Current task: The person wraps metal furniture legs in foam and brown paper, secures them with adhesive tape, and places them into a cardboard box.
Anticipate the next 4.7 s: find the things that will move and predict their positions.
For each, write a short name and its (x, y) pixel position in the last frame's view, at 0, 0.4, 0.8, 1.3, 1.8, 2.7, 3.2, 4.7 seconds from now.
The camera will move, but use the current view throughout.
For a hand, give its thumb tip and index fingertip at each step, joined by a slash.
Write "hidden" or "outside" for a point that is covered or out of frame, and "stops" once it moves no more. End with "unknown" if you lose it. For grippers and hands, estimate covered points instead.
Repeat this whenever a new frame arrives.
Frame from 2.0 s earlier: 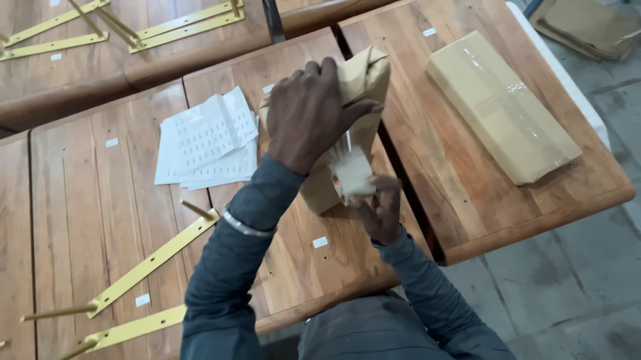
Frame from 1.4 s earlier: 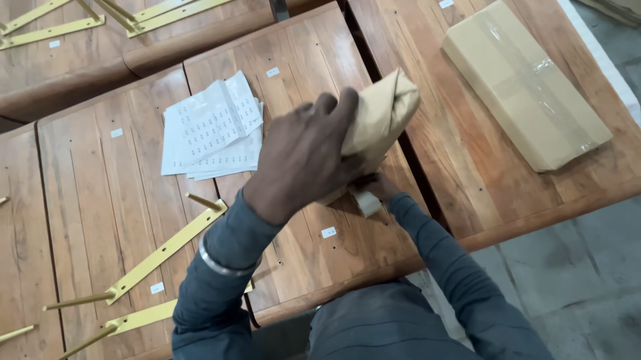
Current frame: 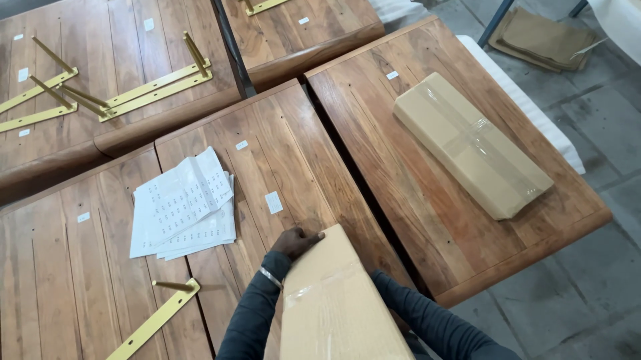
brown paper-wrapped package: (335, 305) (311, 303) (294, 268) (294, 257) (320, 294) (317, 303) (319, 310) (280, 318)
roll of clear tape: hidden hidden hidden (238, 173) (263, 203) (263, 222) (278, 228) (263, 243)
left hand: (322, 235)/(304, 241) (301, 225)/(295, 230) (248, 147)/(226, 154) (269, 266)/(224, 222) (304, 290)/(269, 259) (313, 299)/(276, 271) (309, 309)/(272, 273) (276, 268)/(266, 251)
right hand: (359, 263)/(350, 260) (327, 233)/(316, 234) (289, 162)/(276, 160) (269, 207)/(259, 202) (295, 239)/(279, 222) (303, 251)/(282, 242) (304, 260)/(272, 240) (249, 216)/(244, 206)

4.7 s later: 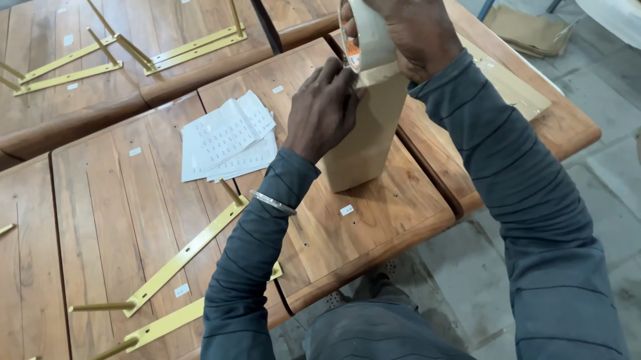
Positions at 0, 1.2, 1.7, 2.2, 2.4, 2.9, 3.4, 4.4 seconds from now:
brown paper-wrapped package: (366, 125) (382, 91) (359, 95) (315, 136) (328, 160) (344, 168) stops
roll of clear tape: (367, 35) (360, 142) (379, 191) (392, 184) (398, 180) (405, 175) (414, 186) (424, 188)
left hand: (360, 89)/(351, 77) (358, 48)/(313, 57) (340, 52)/(303, 53) (276, 93)/(257, 111) (273, 126)/(262, 143) (329, 155)/(305, 137) (407, 197)/(383, 161) (407, 176)/(408, 180)
right hand: outside/(355, 0) (365, 161)/(368, 156) (364, 181)/(364, 179) (374, 177)/(374, 177) (379, 179)/(382, 179) (391, 176)/(397, 179) (390, 182)/(397, 174) (411, 184)/(415, 188)

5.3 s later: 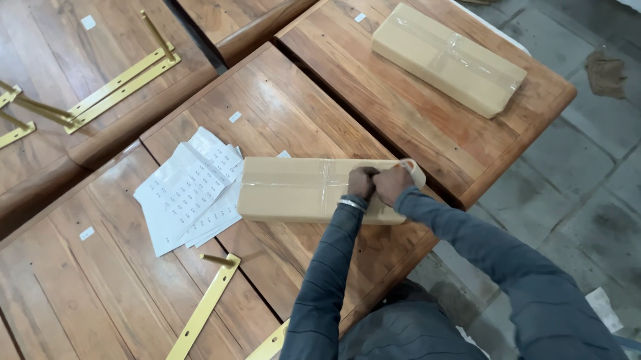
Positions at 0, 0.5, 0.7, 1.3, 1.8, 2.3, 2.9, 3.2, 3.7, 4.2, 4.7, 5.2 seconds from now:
brown paper-wrapped package: (320, 190) (320, 190) (320, 190) (332, 210) (339, 201) (339, 177) (330, 161) (351, 136) stops
roll of clear tape: (413, 173) (450, 204) (450, 217) (439, 225) (446, 223) (455, 237) (427, 247) (387, 268) outside outside outside outside
left hand: (377, 173)/(379, 173) (409, 200)/(379, 168) (416, 226)/(390, 185) (351, 228)/(311, 226) (356, 225)/(314, 221) (343, 201)/(312, 184) (368, 214)/(349, 201) (369, 263)/(373, 255) outside/(370, 344) outside outside outside
right hand: (380, 186)/(386, 180) (442, 190)/(446, 188) (445, 202)/(446, 200) (439, 215)/(441, 212) (445, 212)/(446, 209) (453, 229)/(452, 226) (427, 247)/(424, 240) (392, 288)/(390, 281) outside outside outside (259, 327)/(248, 309)

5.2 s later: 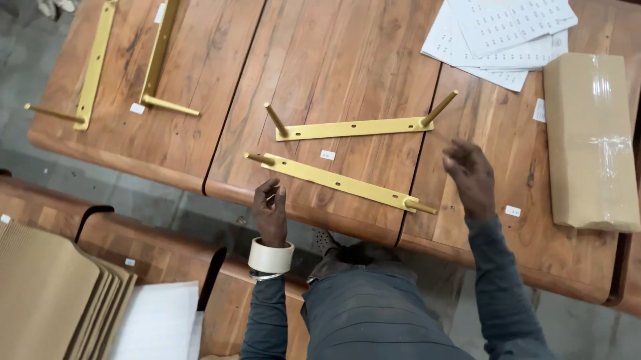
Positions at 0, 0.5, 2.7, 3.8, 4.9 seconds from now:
roll of clear tape: (270, 257) (284, 186) (202, 313) (180, 342) (182, 151)
gold metal furniture leg: (355, 128) (359, 130) hidden hidden (497, 135)
brown corrugated paper sheet: (42, 295) (42, 295) (42, 295) outside (151, 13)
left hand: (284, 188)/(276, 179) (283, 129)/(264, 121) (175, 281)/(171, 281) (138, 320)/(135, 317) (198, 55)/(158, 26)
right hand: (446, 161)/(452, 143) (428, 116)/(433, 110) (253, 158)/(270, 136) (180, 287)/(143, 278) unknown

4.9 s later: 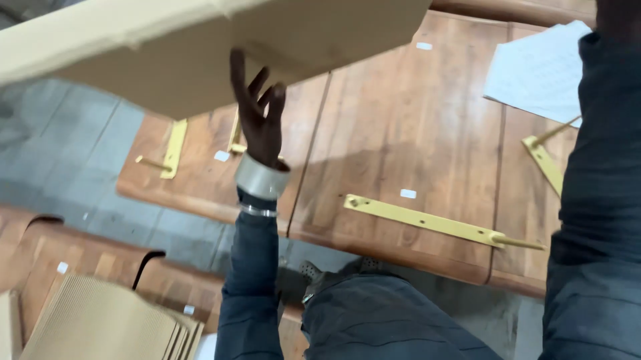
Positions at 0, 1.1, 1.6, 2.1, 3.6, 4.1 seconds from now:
roll of clear tape: (261, 178) (267, 287) (296, 344) outside outside outside
brown corrugated paper sheet: (230, 50) (378, 120) (404, 139) stops
stack of corrugated paper sheets: (110, 325) (110, 325) (110, 325) (110, 325) outside outside
white foam sheet: (206, 348) (206, 348) (206, 348) (206, 348) outside outside
left hand: (284, 90)/(248, 64) (263, 224)/(266, 221) (270, 297)/(273, 294) outside outside outside

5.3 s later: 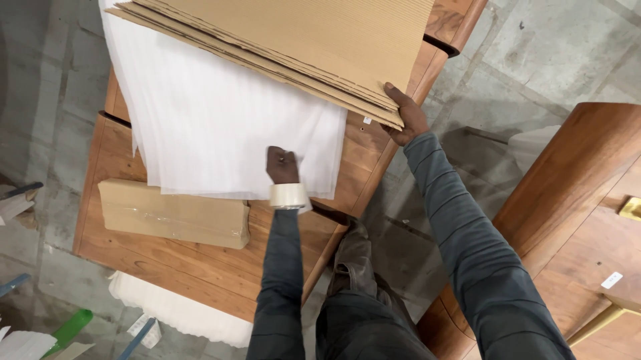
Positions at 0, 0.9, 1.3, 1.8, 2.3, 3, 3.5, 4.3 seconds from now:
roll of clear tape: (288, 196) (283, 289) (375, 281) outside outside outside outside outside
stack of corrugated paper sheets: (301, 42) (353, 22) outside outside hidden hidden hidden hidden
white foam sheet: (225, 125) (213, 153) (439, 170) outside outside outside outside outside
left hand: (287, 151)/(286, 153) (294, 223)/(294, 208) (450, 268)/(448, 228) (553, 172)/(546, 119) outside outside outside outside
right hand: (390, 85)/(383, 91) (429, 80)/(439, 89) (502, 175)/(503, 156) outside outside outside outside outside

